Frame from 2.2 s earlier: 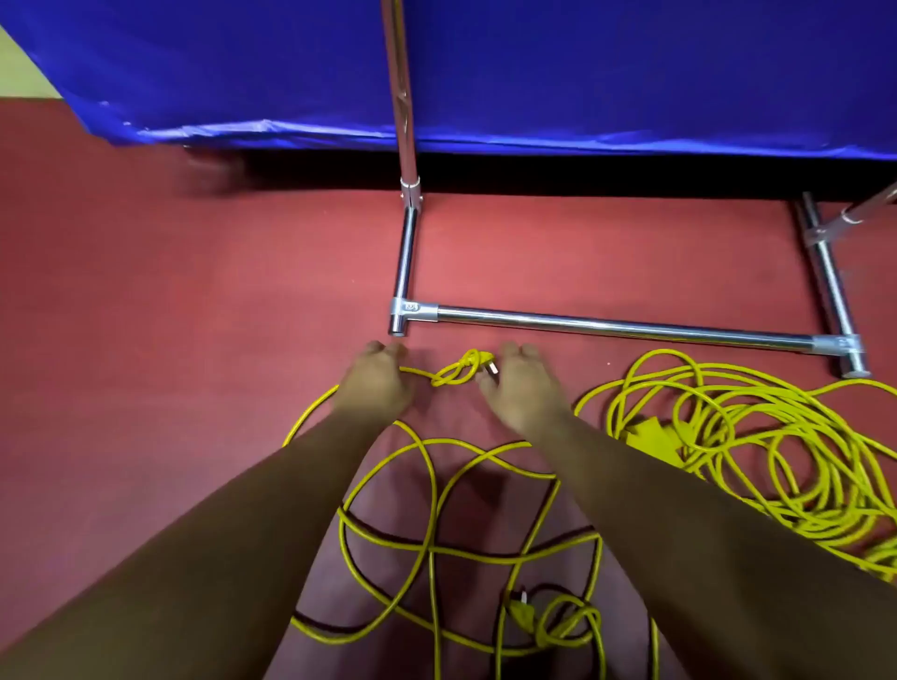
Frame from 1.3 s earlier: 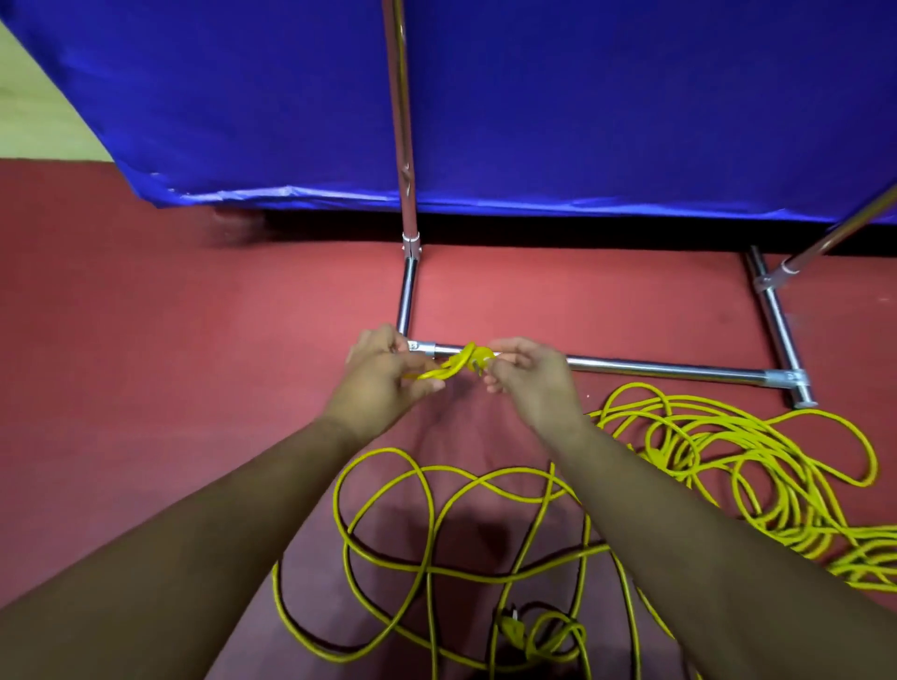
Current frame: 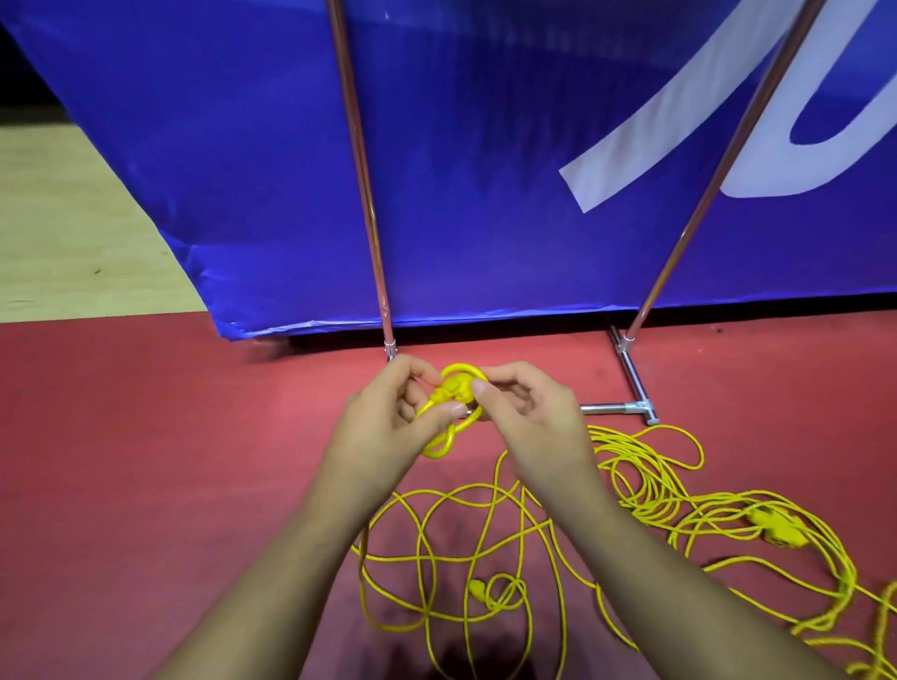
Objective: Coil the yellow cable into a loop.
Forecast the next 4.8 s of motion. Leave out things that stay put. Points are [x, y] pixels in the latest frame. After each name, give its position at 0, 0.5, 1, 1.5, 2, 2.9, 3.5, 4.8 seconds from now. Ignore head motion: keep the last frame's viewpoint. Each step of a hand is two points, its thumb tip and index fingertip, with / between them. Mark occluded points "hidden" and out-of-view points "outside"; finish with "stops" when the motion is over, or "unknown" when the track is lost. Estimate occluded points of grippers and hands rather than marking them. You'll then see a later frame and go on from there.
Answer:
yellow power cable: [453, 397] [460, 413] [427, 388] [467, 391] [462, 412] [469, 428] [456, 366] [444, 424]
left hand: [464, 411]/[442, 385] [437, 359]/[433, 359] [388, 352]/[370, 324] [406, 367]/[416, 363] [465, 426]/[473, 448] [444, 440]/[442, 463] [374, 372]/[380, 388] [404, 380]/[419, 401]
right hand: [473, 387]/[474, 383] [503, 362]/[490, 361] [470, 398]/[466, 412] [516, 345]/[497, 372] [490, 388]/[480, 408] [492, 415]/[497, 421] [526, 380]/[541, 393] [540, 433]/[532, 444]

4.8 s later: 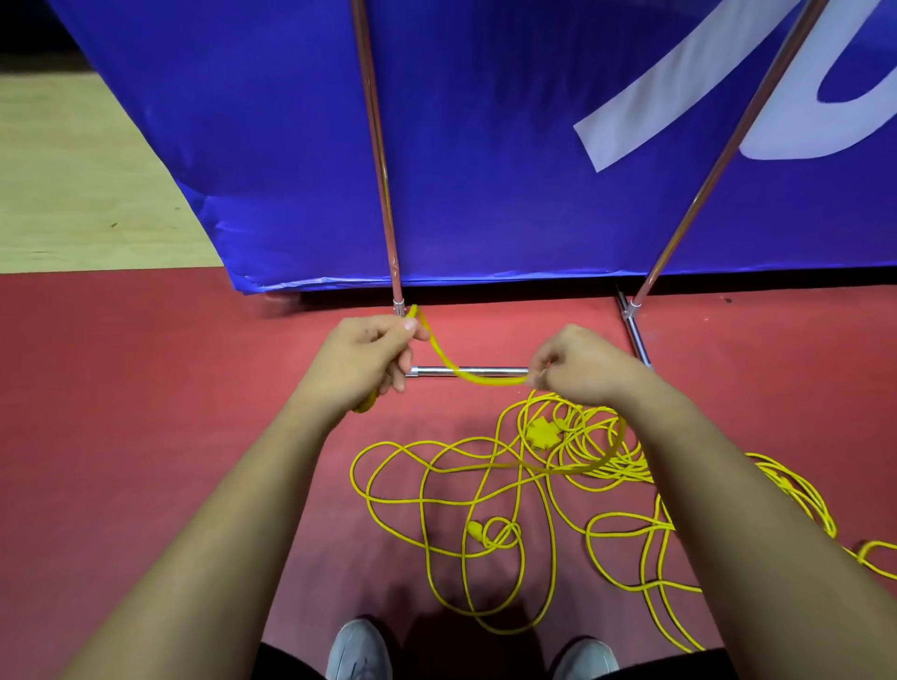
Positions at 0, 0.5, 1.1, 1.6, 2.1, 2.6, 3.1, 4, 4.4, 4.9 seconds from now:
yellow power cable: [448, 365] [444, 323] [443, 367] [429, 351] [437, 360] [438, 367] [429, 314] [431, 342] [414, 319] [412, 393]
left hand: [412, 320]/[426, 342] [430, 318]/[440, 347] [451, 352]/[450, 382] [422, 360]/[430, 390] [437, 351]/[442, 379] [443, 362]/[449, 407] [405, 306]/[407, 346] [436, 360]/[447, 375] [392, 314]/[400, 339] [432, 363]/[449, 389]
right hand: [539, 378]/[530, 387] [501, 330]/[508, 337] [455, 368]/[466, 374] [510, 342]/[507, 349] [465, 368]/[481, 371] [485, 355]/[480, 348] [509, 368]/[512, 374] [451, 417]/[466, 430] [517, 358]/[521, 363] [463, 362]/[465, 362]

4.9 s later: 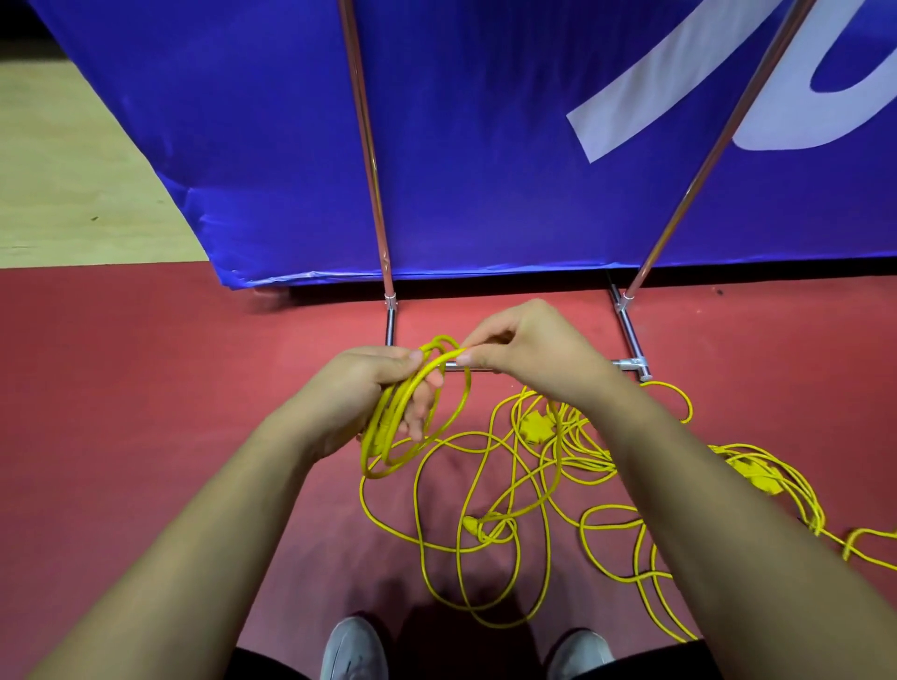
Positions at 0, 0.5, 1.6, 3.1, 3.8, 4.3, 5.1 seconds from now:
yellow power cable: [404, 390] [389, 375] [400, 393] [400, 389] [383, 384] [372, 357] [386, 383]
left hand: [423, 359]/[441, 386] [405, 348]/[411, 369] [428, 367]/[434, 407] [432, 356]/[432, 385] [405, 348]/[420, 372] [385, 333]/[383, 346] [414, 355]/[424, 378]
right hand: [455, 358]/[457, 358] [492, 350]/[496, 351] [457, 354]/[456, 356] [458, 372]/[444, 368] [475, 335]/[475, 335] [477, 390]/[478, 393] [455, 333]/[439, 314]

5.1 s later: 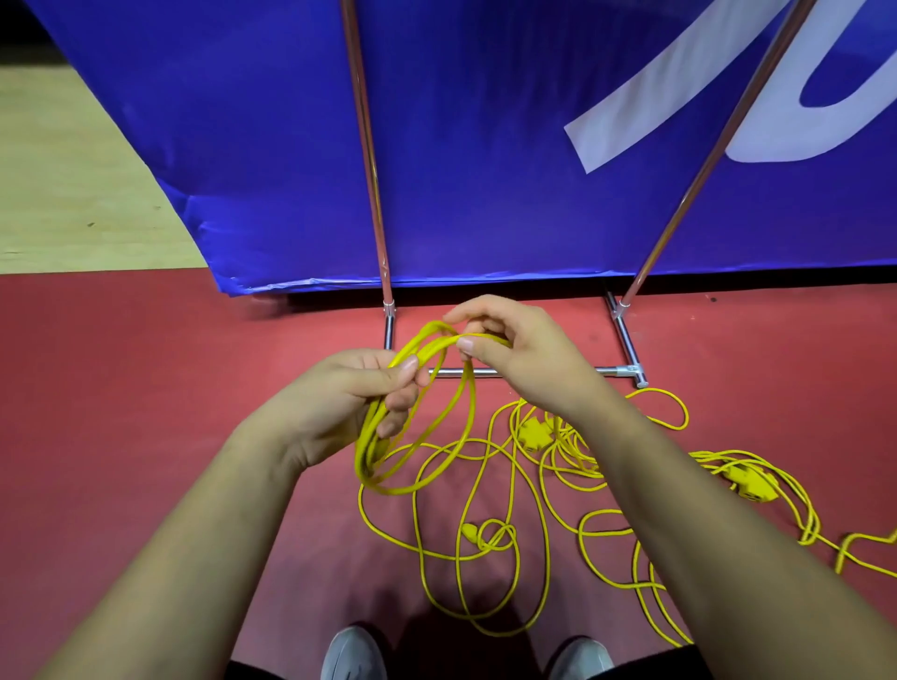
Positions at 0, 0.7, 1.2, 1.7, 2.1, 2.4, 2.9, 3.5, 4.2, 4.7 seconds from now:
yellow power cable: [392, 393] [395, 399] [391, 379] [403, 359] [407, 391] [376, 374] [393, 397] [377, 387] [377, 386] [401, 404]
left hand: [421, 365]/[431, 387] [424, 372]/[448, 404] [419, 334]/[427, 355] [421, 310]/[444, 309] [444, 349]/[448, 374] [404, 328]/[417, 345] [427, 352]/[446, 384] [403, 336]/[414, 369] [410, 353]/[418, 367] [457, 400]/[433, 402]
right hand: [460, 342]/[444, 324] [477, 329]/[469, 318] [499, 344]/[505, 354] [486, 396]/[498, 402] [455, 378]/[454, 385] [490, 355]/[489, 357] [464, 341]/[460, 345] [500, 348]/[501, 344] [493, 370]/[497, 379] [444, 376]/[439, 324]

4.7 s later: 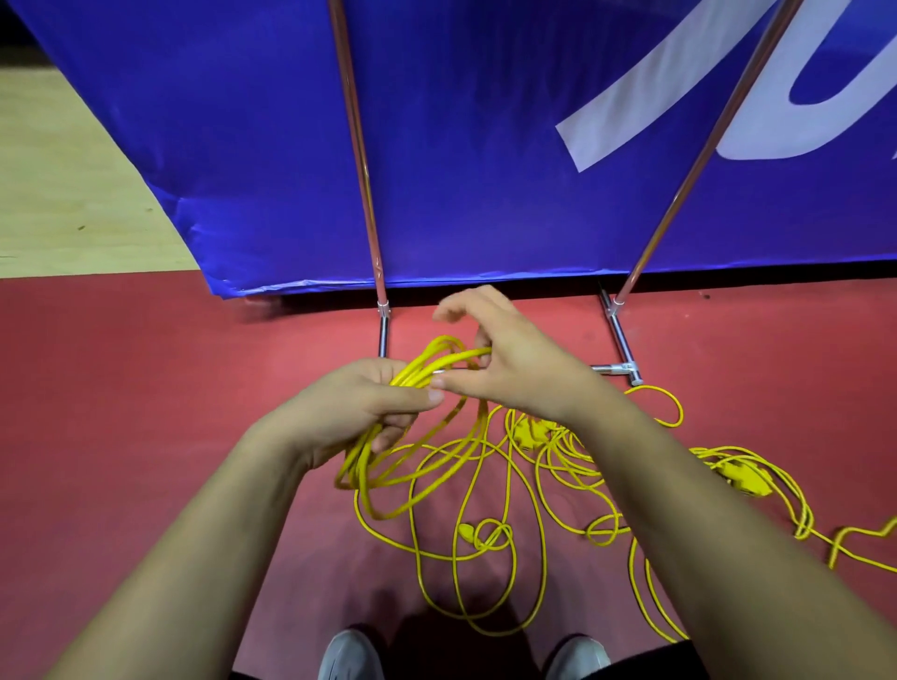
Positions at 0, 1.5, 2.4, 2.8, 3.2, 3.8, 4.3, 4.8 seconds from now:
yellow power cable: [392, 407] [376, 358] [382, 396] [394, 399] [404, 399] [401, 404] [400, 402] [392, 392]
left hand: [448, 402]/[424, 405] [370, 296]/[391, 316] [428, 352]/[422, 376] [426, 379]/[446, 384] [430, 367]/[449, 387] [431, 393]/[454, 394] [442, 377]/[441, 378] [411, 359]/[432, 375]
right hand: [436, 378]/[430, 325] [504, 375]/[507, 383] [469, 366]/[471, 363] [509, 329]/[509, 330] [452, 355]/[450, 351] [492, 317]/[486, 330] [458, 353]/[456, 356] [473, 337]/[471, 340]

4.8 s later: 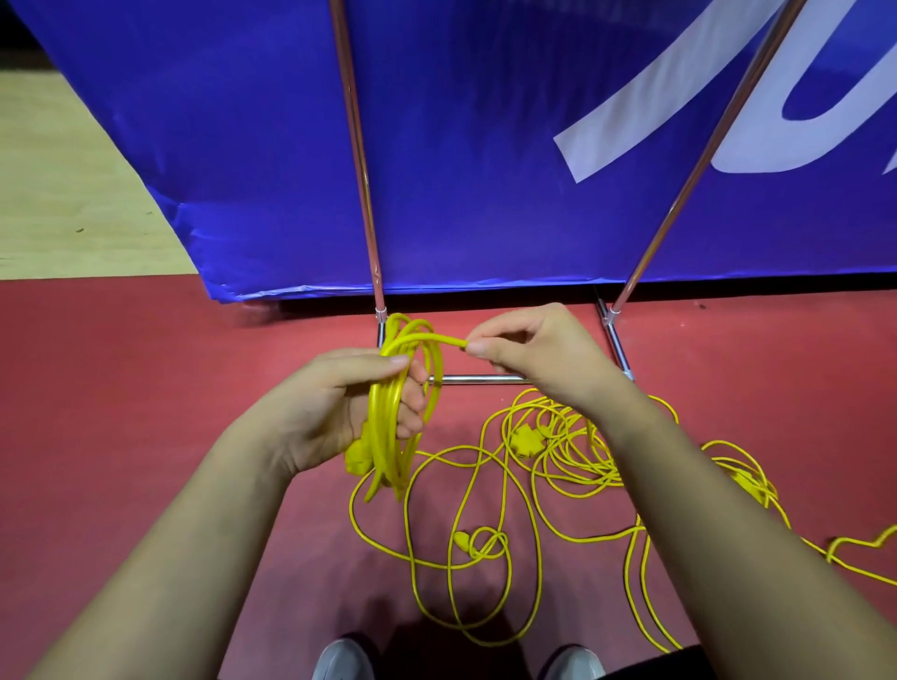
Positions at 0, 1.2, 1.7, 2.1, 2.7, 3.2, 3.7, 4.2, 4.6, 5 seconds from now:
yellow power cable: [388, 400] [397, 406] [394, 425] [371, 426] [375, 413] [350, 375] [375, 394] [367, 392] [391, 410] [370, 399]
left hand: [408, 367]/[428, 383] [429, 379]/[441, 390] [438, 400]/[440, 410] [422, 394]/[409, 401] [427, 378]/[425, 387] [350, 306]/[362, 316] [408, 375]/[410, 375] [390, 370]/[400, 355] [421, 404]/[441, 395] [396, 366]/[414, 360]
right hand: [469, 345]/[468, 349] [472, 355]/[470, 357] [434, 379]/[429, 328] [494, 382]/[476, 370] [491, 367]/[485, 361] [502, 388]/[507, 393] [444, 410]/[467, 419] [497, 354]/[494, 351] [467, 326]/[481, 355] [470, 354]/[475, 348]

